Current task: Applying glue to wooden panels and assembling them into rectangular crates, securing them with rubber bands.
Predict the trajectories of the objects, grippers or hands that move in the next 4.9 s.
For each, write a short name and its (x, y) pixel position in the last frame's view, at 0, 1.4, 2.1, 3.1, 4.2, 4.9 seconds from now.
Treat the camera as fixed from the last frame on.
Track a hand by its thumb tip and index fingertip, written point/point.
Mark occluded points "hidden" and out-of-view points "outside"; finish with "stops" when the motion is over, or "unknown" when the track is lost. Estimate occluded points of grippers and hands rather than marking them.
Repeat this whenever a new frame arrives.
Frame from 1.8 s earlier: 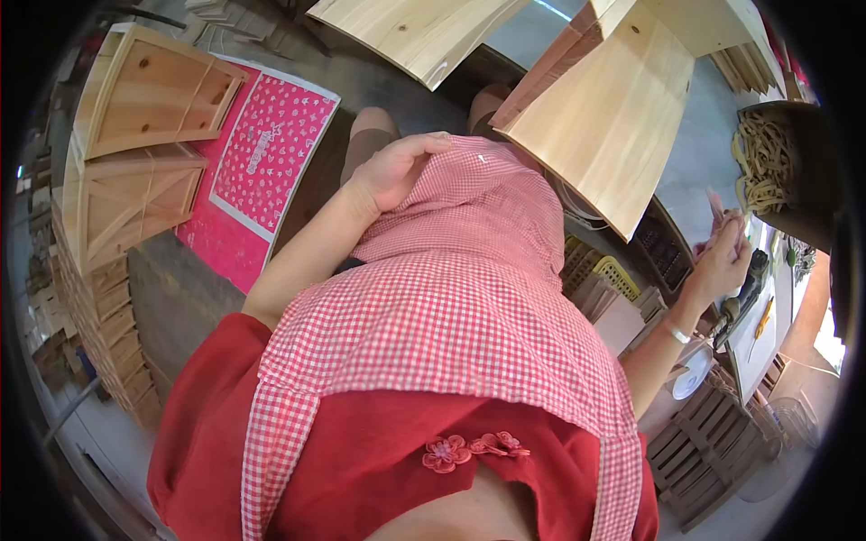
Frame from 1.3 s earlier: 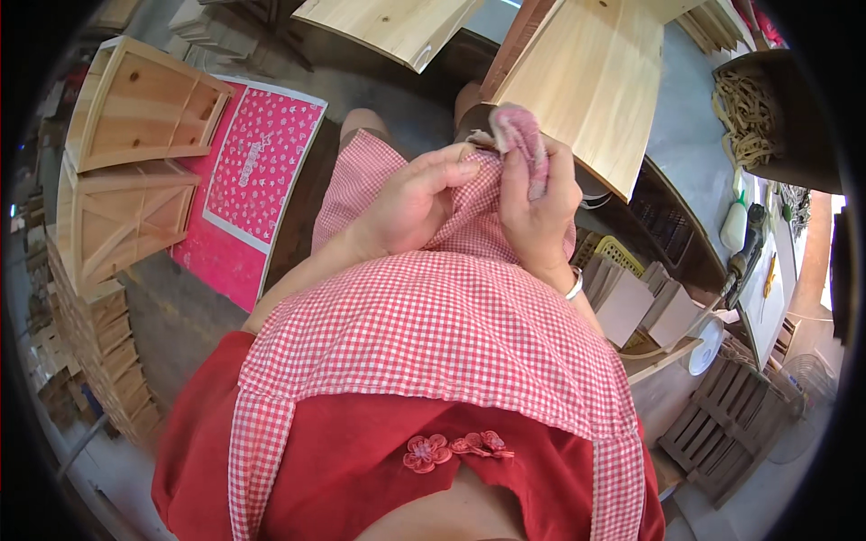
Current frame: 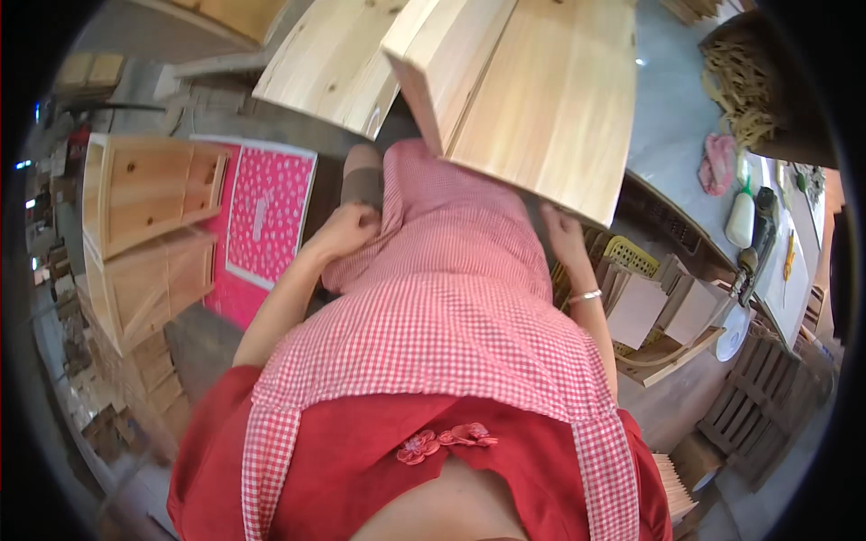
partly assembled wooden crate: (528, 88) (528, 88) (513, 62) (512, 75) (546, 67) (496, 37)
tapered wooden panel: hidden hidden (699, 144) (677, 114) (640, 118) (572, 74)
left hand: (368, 226)/(370, 219) (284, 120)/(283, 108) outside outside outside outside

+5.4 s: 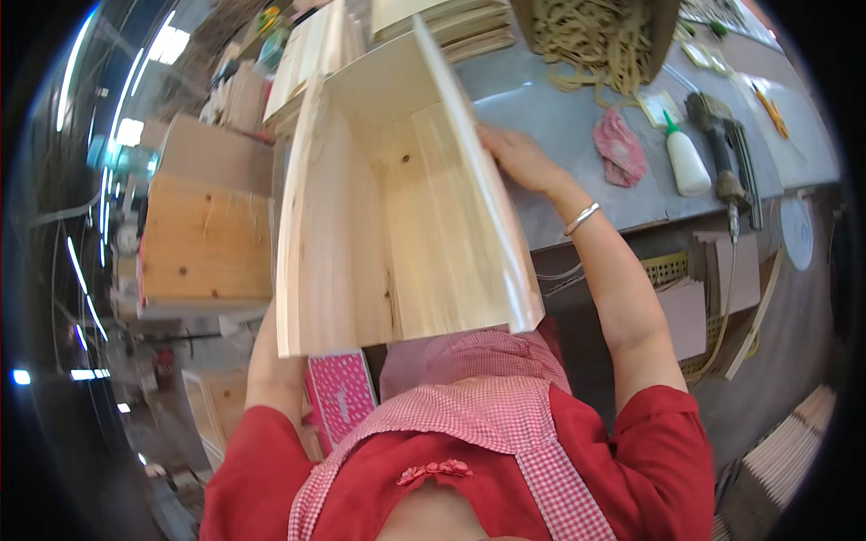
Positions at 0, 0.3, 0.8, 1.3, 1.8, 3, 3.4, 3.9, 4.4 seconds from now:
partly assembled wooden crate: (406, 210) (426, 202) (472, 176) (317, 335) (317, 335) (347, 349) (373, 349) (385, 338) (392, 332)
tapered wooden panel: (480, 189) (518, 149) (541, 121) (393, 266) (393, 266) (467, 309) (497, 335) (499, 328) (531, 304)
framed wooden panel with knots: (293, 278) (293, 278) (294, 287) (183, 363) (228, 219) (309, 225) (315, 257) (304, 286) (357, 209)
left hand: (338, 191)/(358, 192) (317, 195)/(336, 190) (316, 345)/(346, 320) (264, 352)/(249, 328) (332, 317)/(324, 305) (329, 333)/(297, 292) (313, 331)/(291, 297) (308, 338)/(288, 306) (320, 343)/(289, 301)
right hand: (477, 133)/(471, 133) (487, 144)/(478, 141) (643, 189)/(640, 183) (520, 351)/(515, 281) (339, 313)/(268, 278) (450, 267)/(364, 246) (408, 282)/(388, 267) (435, 335)/(398, 286) (533, 297)/(550, 219)

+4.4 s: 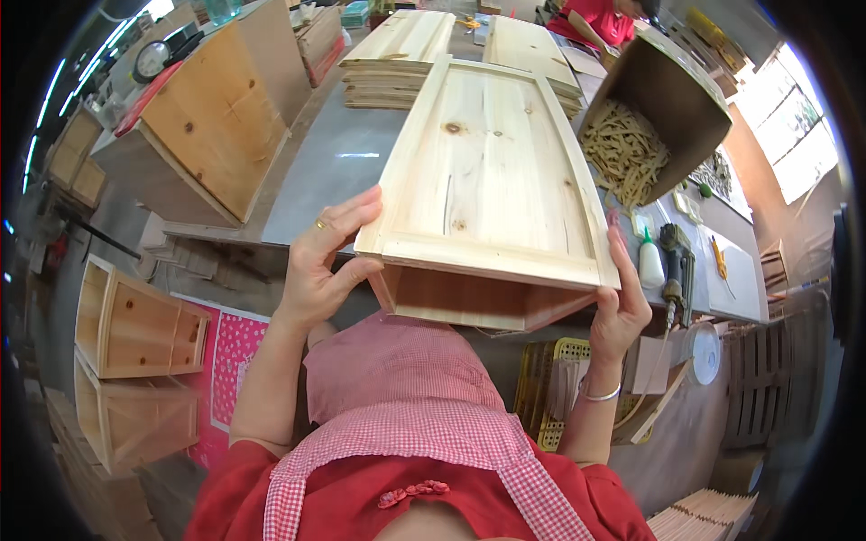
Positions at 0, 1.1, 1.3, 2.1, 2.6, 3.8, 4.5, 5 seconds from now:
pink cloth rag: hidden (617, 229) (617, 229) (617, 229) hidden hidden (461, 345) (452, 337)
partly assembled wooden crate: (474, 277) (453, 219) (452, 222) (455, 282) (475, 278) stops
framed wooden panel with knots: (490, 169) (457, 192) (460, 196) (467, 180) (497, 186) stops
tan rubber band: hidden hidden hidden (623, 175) (591, 212) hidden hidden hidden
left hand: (382, 263)/(374, 204) (415, 118)/(405, 97) (417, 122)/(409, 101) (410, 102)/(410, 92) (469, 256)/(462, 91) (371, 318)/(381, 318) (429, 385)/(436, 364) (414, 403)/(415, 371)
right hand: (598, 281)/(614, 241) (580, 159)/(580, 143) (606, 188)/(607, 183) (633, 162)/(635, 162) (596, 266)/(581, 243) (617, 248)/(621, 232) (459, 371)/(468, 354) (438, 350)/(449, 333)

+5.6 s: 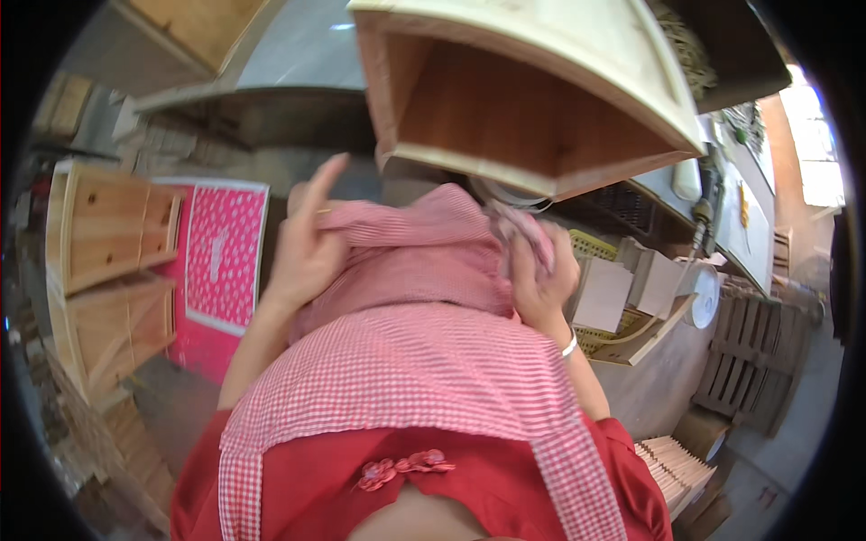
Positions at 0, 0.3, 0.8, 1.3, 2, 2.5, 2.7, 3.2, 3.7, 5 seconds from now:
pink cloth rag: (522, 235) (702, 188) (658, 144) (676, 136) stops
tan rubber band: hidden hidden hidden (738, 140) (454, 277) (487, 131) (474, 169) hidden hidden hidden
left hand: (329, 239)/(340, 160) (294, 136)/(289, 106) (363, 203)/(361, 194) (254, 133)/(238, 113) (361, 331)/(342, 304) (271, 105)/(259, 108) (321, 162)/(335, 145) (300, 227)/(305, 224) (527, 269)/(535, 268) (388, 252)/(394, 241)
right hand: (512, 242)/(525, 227) (691, 182)/(699, 171) (615, 125)/(622, 126) (727, 144)/(729, 150) (535, 316)/(556, 281) (708, 198)/(698, 206) (622, 193)/(625, 200) (572, 244)/(578, 243) (479, 269)/(481, 245) (637, 68)/(639, 69)

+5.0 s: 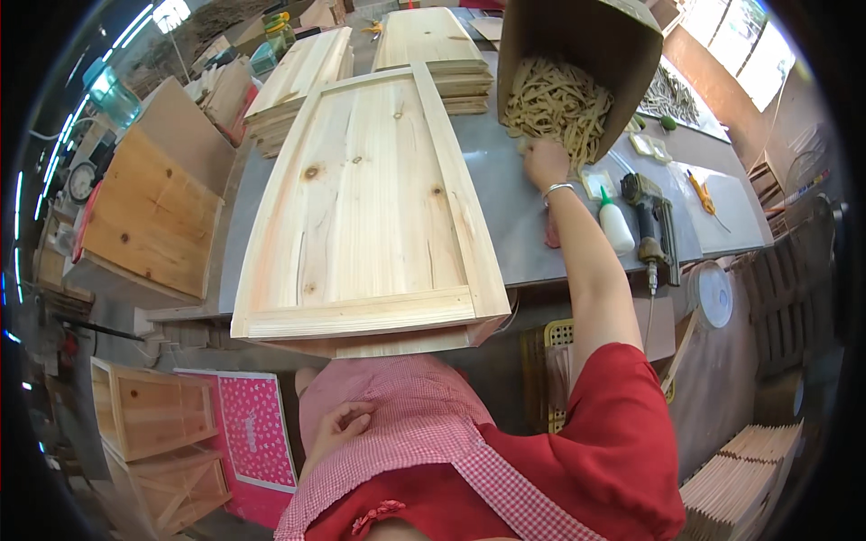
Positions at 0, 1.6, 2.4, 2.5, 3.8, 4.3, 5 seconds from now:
partly assembled wooden crate: (379, 331) (379, 331) (392, 285) (398, 291) (257, 301) (299, 292) (279, 293)
tapered wooden panel: (487, 330) (487, 330) (511, 283) (515, 290) hidden (416, 326) (399, 349)
framed wooden panel with knots: (368, 203) (368, 203) (385, 188) (387, 187) (253, 262) (299, 230) (276, 211)
tan rubber band: hidden (307, 263) (387, 224) (392, 223) (421, 193) (310, 144) (362, 156)
left hand: (366, 419)/(371, 408) (223, 350)/(204, 357) (306, 341)/(314, 321) (307, 346)/(315, 328) (325, 386)/(282, 368) (299, 324)/(278, 303) (302, 325)/(270, 291)
right hand: (530, 146)/(534, 145) (611, 250)/(617, 272) (512, 276)/(508, 259) (502, 275)/(498, 254) (504, 138)/(505, 128) (313, 120)/(319, 114) (298, 364)/(256, 305)

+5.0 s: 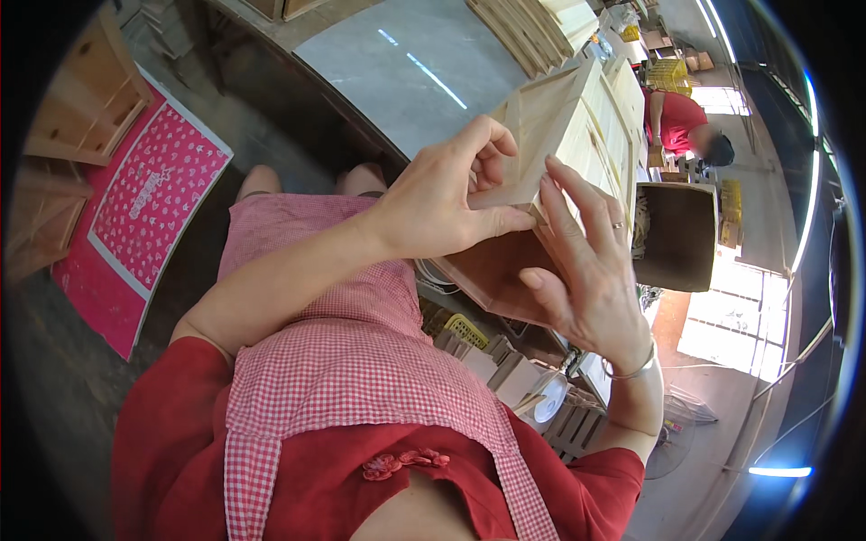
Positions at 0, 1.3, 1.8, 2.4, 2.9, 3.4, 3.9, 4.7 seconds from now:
partly assembled wooden crate: (541, 189) (545, 203) (556, 201) (561, 207) (563, 206) (647, 275) (647, 275) (464, 254)
tapered wooden panel: (521, 298) hidden hidden hidden hidden hidden (557, 319) (516, 315)
framed wooden panel with knots: (598, 149) (581, 200) (590, 198) (589, 195) (588, 194) (592, 186) (592, 186) (501, 197)
tan rubber band: hidden hidden hidden (659, 208) (655, 220) (568, 330) (549, 282) (486, 226)
left hand: (520, 226)/(510, 160) (468, 180)/(443, 103) (478, 193)/(456, 111) (480, 193)/(454, 116) (485, 192)/(456, 116) (579, 330)/(638, 299) (433, 198)/(419, 189) (324, 191)/(358, 190)
right hand: (524, 270)/(546, 187) (582, 243)/(580, 251) (610, 225)/(609, 228) (662, 220)/(660, 221) (653, 228)/(650, 232) (576, 333)/(589, 332) (630, 353)/(622, 354) (493, 312)/(498, 301)

